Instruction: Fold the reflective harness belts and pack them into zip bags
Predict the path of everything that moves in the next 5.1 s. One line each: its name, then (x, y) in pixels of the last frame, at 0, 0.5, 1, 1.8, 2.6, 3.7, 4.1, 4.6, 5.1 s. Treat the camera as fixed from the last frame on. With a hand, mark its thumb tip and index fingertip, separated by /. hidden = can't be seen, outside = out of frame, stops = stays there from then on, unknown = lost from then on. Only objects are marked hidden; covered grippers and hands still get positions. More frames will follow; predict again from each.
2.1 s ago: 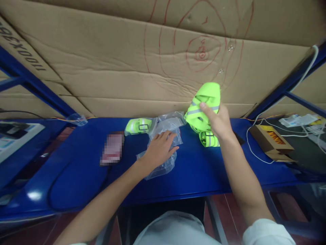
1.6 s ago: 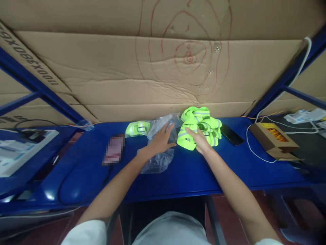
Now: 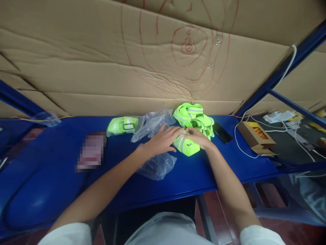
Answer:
neon reflective harness belt: (186, 144) (180, 143) (177, 135) (176, 133) (171, 127) (147, 142) (142, 127) (132, 126) (137, 121)
clear zip bag: (148, 129) (147, 131) (146, 131) (139, 130) (152, 124) (137, 137) (134, 122) (132, 121) (134, 117)
left hand: (175, 148)/(185, 131) (174, 147)/(178, 134) (172, 143)/(172, 129) (181, 150)/(174, 126) (180, 134)/(174, 117) (144, 123)/(138, 128) (139, 110)/(134, 116) (121, 99)/(84, 60) (114, 88)/(90, 73)
right hand: (179, 136)/(185, 135) (185, 126)/(187, 132) (175, 133)/(182, 125) (176, 133)/(181, 125) (177, 136)/(174, 129) (168, 122)/(167, 123) (175, 109)/(176, 97) (173, 106)/(177, 110) (168, 115)/(173, 114)

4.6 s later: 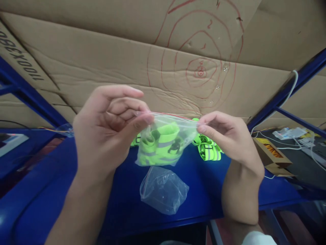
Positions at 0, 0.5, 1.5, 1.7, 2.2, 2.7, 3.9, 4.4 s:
neon reflective harness belt: hidden hidden hidden (170, 145) (174, 147) (152, 152) (161, 122) (149, 117)
clear zip bag: hidden hidden hidden (170, 142) (174, 145) (151, 149) (163, 121) (150, 117)
left hand: (156, 120)/(138, 93) (154, 111)/(139, 101) (170, 125)/(159, 120) (175, 127)/(165, 119) (183, 128)/(180, 128) (170, 119)/(171, 127) unknown
right hand: (196, 126)/(197, 128) (190, 133)/(194, 132) (187, 134)/(187, 134) (188, 133)/(187, 134) (187, 131)/(187, 130) (182, 136)/(187, 134) (183, 111)/(187, 109) (171, 112)/(174, 110)

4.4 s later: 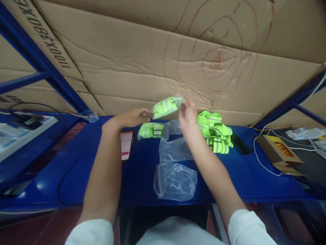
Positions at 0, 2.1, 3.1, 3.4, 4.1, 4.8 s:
neon reflective harness belt: (166, 107) (164, 119) stops
clear zip bag: (167, 107) (164, 119) stops
clear zip bag: (174, 127) (183, 127) (188, 114) (189, 117) (192, 137) (197, 135)
neon reflective harness belt: (208, 122) (208, 122) (208, 122) (204, 123) (200, 125) (200, 96)
left hand: (152, 122)/(153, 116) (182, 151)/(185, 143) (188, 120)/(179, 97) (187, 124)/(180, 104) (187, 140)/(190, 131) (191, 93)/(200, 101)
right hand: (184, 103)/(187, 102) (190, 125)/(193, 122) (207, 98)/(203, 97) (204, 128)/(206, 112) (201, 125)/(203, 121) (205, 109)/(200, 99)

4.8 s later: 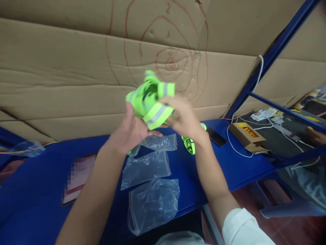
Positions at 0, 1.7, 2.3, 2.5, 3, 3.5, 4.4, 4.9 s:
neon reflective harness belt: (151, 101) (136, 126) (162, 125) (161, 138) (158, 129) (153, 131) (171, 109) (197, 115)
left hand: (137, 100)/(159, 106) (154, 124)/(147, 111) (152, 123)/(151, 113) (154, 128)/(160, 118) (153, 122)/(149, 119) (153, 120)/(147, 114) (138, 126)/(139, 114) (172, 153)/(176, 148)
right hand: (164, 113)/(154, 104) (164, 132)/(158, 105) (167, 101)/(172, 98) (156, 123)/(157, 108) (164, 112)/(168, 105) (154, 122)/(154, 111) (214, 80)/(202, 80) (222, 85)/(209, 87)

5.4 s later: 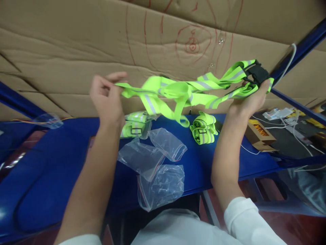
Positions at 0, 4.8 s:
neon reflective harness belt: (188, 92) (144, 118)
left hand: (129, 81)/(114, 90) (73, 70)/(46, 35)
right hand: (253, 67)/(234, 76) (150, 104)/(139, 98)

